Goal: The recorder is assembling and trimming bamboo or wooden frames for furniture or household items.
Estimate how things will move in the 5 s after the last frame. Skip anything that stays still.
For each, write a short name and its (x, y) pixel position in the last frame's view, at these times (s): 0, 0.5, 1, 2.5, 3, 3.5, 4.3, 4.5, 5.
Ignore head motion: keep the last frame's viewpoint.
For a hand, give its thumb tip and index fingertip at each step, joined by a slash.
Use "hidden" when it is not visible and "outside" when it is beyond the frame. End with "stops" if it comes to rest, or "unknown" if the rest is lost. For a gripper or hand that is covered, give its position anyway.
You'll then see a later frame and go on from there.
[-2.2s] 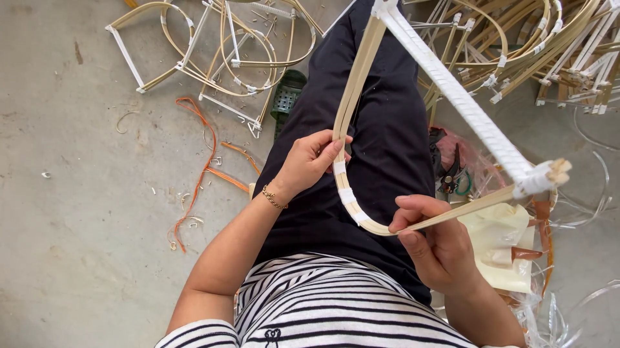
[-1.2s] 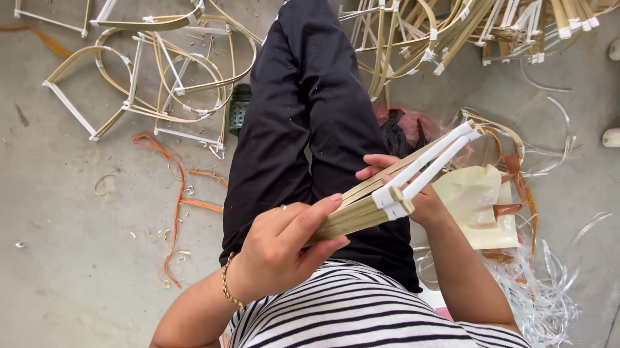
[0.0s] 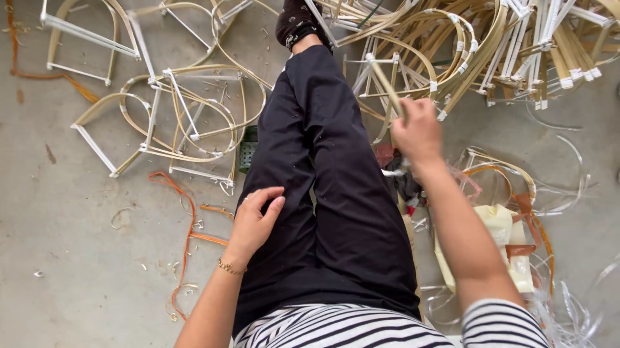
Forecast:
U-shaped bamboo frame with white crossbars: (395, 114) (359, 157) (368, 222) (340, 214) (332, 226) (322, 231) (315, 282) (325, 275) (323, 262)
left hand: (282, 199)/(280, 188) (298, 178)/(297, 161) (288, 192)/(285, 163) (288, 192)/(284, 178) (278, 188)/(283, 179) (278, 181)/(285, 184) (330, 208)/(331, 221) (338, 203)/(340, 216) (351, 202)/(357, 218)
right hand: (400, 118)/(405, 98) (399, 209)/(423, 192) (396, 215)/(406, 204) (400, 220)/(390, 224) (378, 270)/(376, 262) (355, 290)/(353, 281) (344, 195)/(349, 177) (357, 192)/(365, 171) (399, 192)/(415, 175)

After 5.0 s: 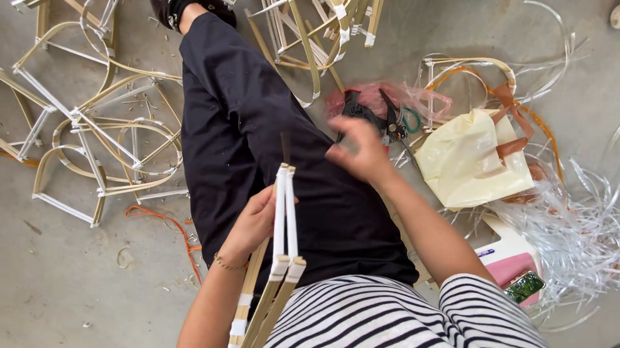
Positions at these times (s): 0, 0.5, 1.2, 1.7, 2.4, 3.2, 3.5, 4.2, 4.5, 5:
U-shaped bamboo frame with white crossbars: (271, 266) (270, 274) outside outside (246, 315) hidden hidden hidden hidden hidden
U-shaped bamboo frame with white crossbars: hidden hidden hidden hidden hidden (263, 52) (219, 109) (190, 227) (213, 201) (233, 219)
red-handled pruning shears: (395, 133) (393, 129) (299, 251) (303, 246) (298, 200) (297, 253) stops
left hand: (279, 191)/(293, 203) (265, 192)/(280, 188) (228, 273)/(238, 254) (237, 268)/(251, 255) (234, 231)/(241, 219) (168, 227)/(158, 216) (187, 200)/(183, 183) (152, 248)/(158, 232) (146, 278)/(141, 271) (173, 268)/(171, 262)
right hand: (333, 152)/(344, 125) (395, 147)/(410, 131) (319, 285)/(277, 241) (321, 287)/(283, 241) (303, 229)/(294, 212) (274, 98)/(279, 97) (293, 136)/(295, 143) (289, 293)/(281, 279) (301, 224)/(290, 204) (309, 207)/(302, 202)

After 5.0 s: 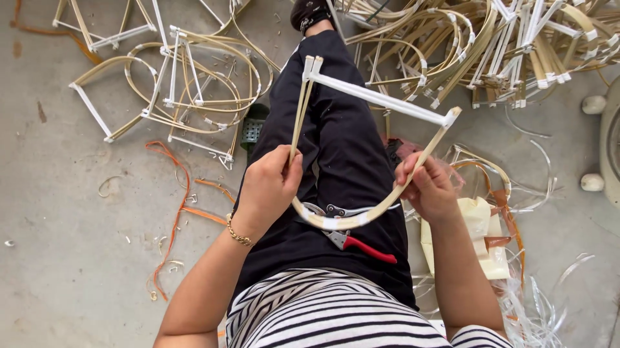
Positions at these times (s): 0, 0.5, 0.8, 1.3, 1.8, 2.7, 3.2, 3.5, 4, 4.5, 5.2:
U-shaped bamboo frame with white crossbars: (366, 147) (340, 174) (338, 175) (272, 209) (277, 282) (285, 295) (279, 284) (281, 280) (267, 231) (321, 167) (161, 53)
red-handled pruning shears: (341, 232) (341, 232) (341, 232) (340, 230) (388, 210) (350, 230) (360, 211) (357, 209) (366, 182) (326, 216) (326, 216)
left hand: (300, 156)/(296, 152) (277, 132)/(270, 112) (268, 131)/(275, 120) (260, 127)/(269, 138) (303, 189)/(300, 197) (310, 199)/(307, 203) (312, 192)/(307, 212) (313, 193)/(311, 210) (276, 152)/(287, 157) (226, 106)/(252, 104) (125, 128)/(132, 126)
right hand: (423, 171)/(410, 169) (392, 191)/(375, 182) (391, 199)/(378, 187) (358, 253)/(360, 201) (401, 243)/(386, 227) (367, 252)/(364, 235) (373, 250)/(354, 193) (369, 247)/(352, 193) (368, 225)/(367, 193) (383, 204)/(369, 202) (394, 108)/(412, 105)

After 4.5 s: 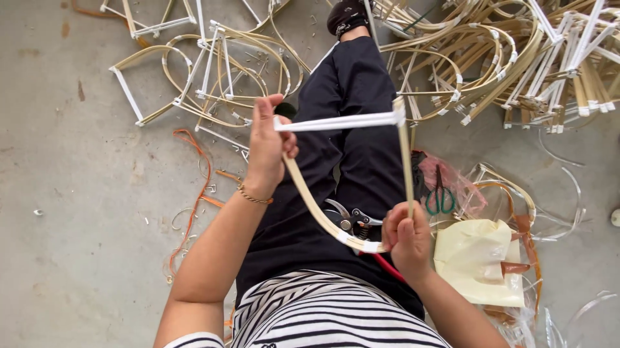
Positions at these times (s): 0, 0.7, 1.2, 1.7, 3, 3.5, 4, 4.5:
U-shaped bamboo frame with white crossbars: (349, 174) (206, 45) hidden hidden hidden hidden hidden hidden
U-shaped bamboo frame with white crossbars: hidden hidden (387, 148) (356, 169) (329, 192) (267, 230) (303, 287) (300, 287)
red-handled pruning shears: (360, 232) (360, 232) (360, 232) (360, 232) (360, 232) (371, 225) (425, 197) (396, 207)
U-shaped bamboo frame with white bindings: hidden hidden (402, 3) (381, 37) stops
U-shaped bamboo frame with white bindings: hidden hidden (412, 93) (407, 105) stops
left hand: (264, 103)/(288, 103) (164, 113)/(170, 111) (305, 123)/(326, 135) (307, 157)/(302, 131) (276, 143)/(277, 122) (300, 162)/(307, 147) (338, 196)/(347, 185) (334, 196)/(342, 188)
right hand: (407, 219)/(392, 214) (426, 120)/(446, 120) (384, 229)/(384, 221) (394, 190)/(414, 153) (365, 230)/(380, 197) (387, 247)/(396, 206) (397, 256)/(388, 238) (389, 256)/(377, 227)

